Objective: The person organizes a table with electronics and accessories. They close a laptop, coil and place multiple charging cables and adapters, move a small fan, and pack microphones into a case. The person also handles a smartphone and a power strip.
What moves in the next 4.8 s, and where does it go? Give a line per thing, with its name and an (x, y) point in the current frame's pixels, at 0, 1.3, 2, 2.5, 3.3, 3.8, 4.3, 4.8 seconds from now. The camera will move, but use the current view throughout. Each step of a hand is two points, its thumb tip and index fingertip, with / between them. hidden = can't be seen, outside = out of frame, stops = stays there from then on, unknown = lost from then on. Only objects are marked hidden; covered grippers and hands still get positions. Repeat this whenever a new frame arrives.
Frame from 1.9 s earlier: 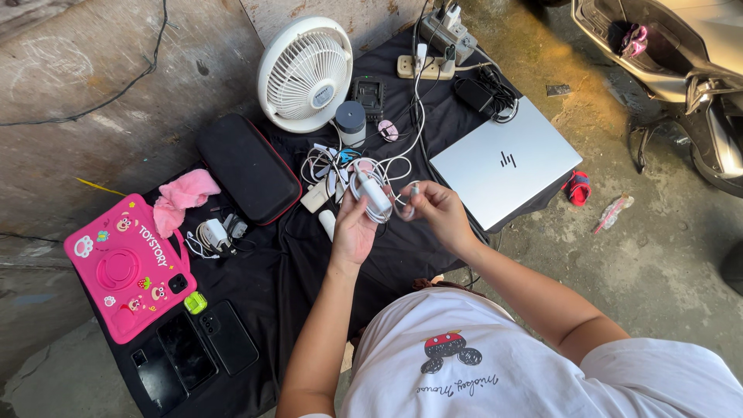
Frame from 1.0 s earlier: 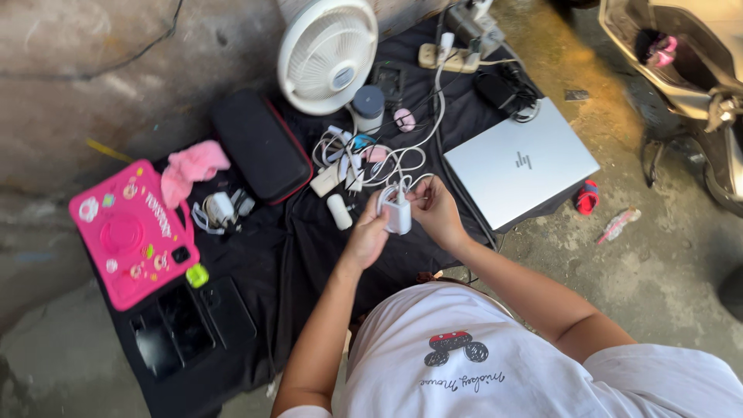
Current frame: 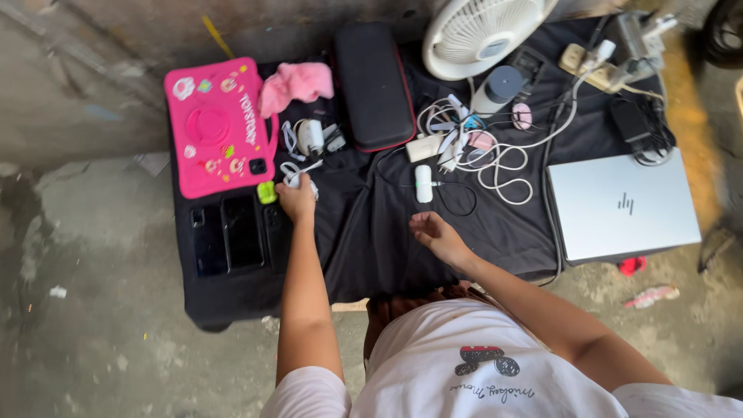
white charger with coiled cable: (298, 179) (317, 183) stops
small white round fan: (485, 30) (485, 30) (485, 30) (485, 30) (485, 30) (485, 30) (485, 30) outside
long white fan cable with plug: (511, 160) (511, 160) (542, 142) (576, 132) (563, 163) (553, 164) (535, 171) (524, 168)
left hand: (305, 172)/(287, 182) (503, 203)/(496, 169) (563, 168)/(557, 140) (585, 124)/(573, 109) (608, 166)/(601, 160) (535, 95)/(526, 71) outside outside
right hand: (418, 236)/(415, 221) (663, 148)/(682, 140) (595, 94)/(585, 101) (666, 77)/(643, 76) (592, 128)/(574, 127) (587, 148)/(577, 152) (554, 158)/(549, 160) (544, 160)/(540, 167)

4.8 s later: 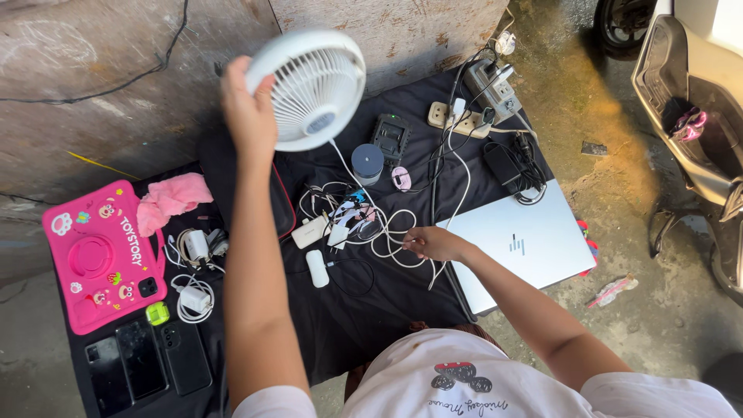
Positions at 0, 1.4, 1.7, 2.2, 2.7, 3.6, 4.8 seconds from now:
small white round fan: (304, 91) (207, 135) (176, 137) (240, 116) (310, 102) (304, 96) (274, 95)
long white fan cable with plug: (406, 239) (408, 237) (408, 237) (408, 237) (408, 237) (419, 221) (412, 235)
thin black cable: hidden (454, 196) (452, 193) (498, 254) (482, 236) stops
left hand: (270, 74)/(247, 58) (53, 170)/(96, 157) (53, 188)/(81, 182) (133, 148)/(139, 134) (244, 104)/(230, 102) (275, 81)/(255, 80) (230, 91)/(215, 95)
right hand: (403, 245)/(407, 247) (414, 239)/(409, 225) (419, 229)/(413, 222) (487, 254)/(489, 255) (455, 110)/(454, 99) (413, 100)/(412, 92) (352, 122)/(358, 132)

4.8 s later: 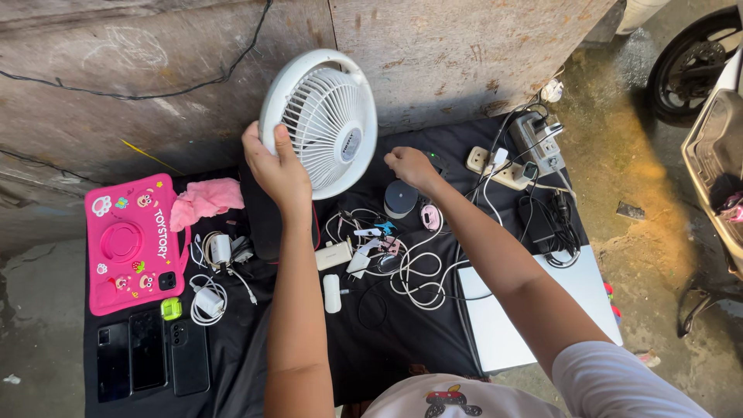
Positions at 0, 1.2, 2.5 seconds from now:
small white round fan: (319, 124) (340, 143) (334, 130)
long white fan cable with plug: (427, 273) (436, 267) (482, 218)
left hand: (282, 125)/(267, 123) (318, 141)/(299, 115) (470, 143)/(474, 125)
right hand: (387, 157)/(392, 167) (476, 171)/(483, 174) (504, 142)/(512, 125)

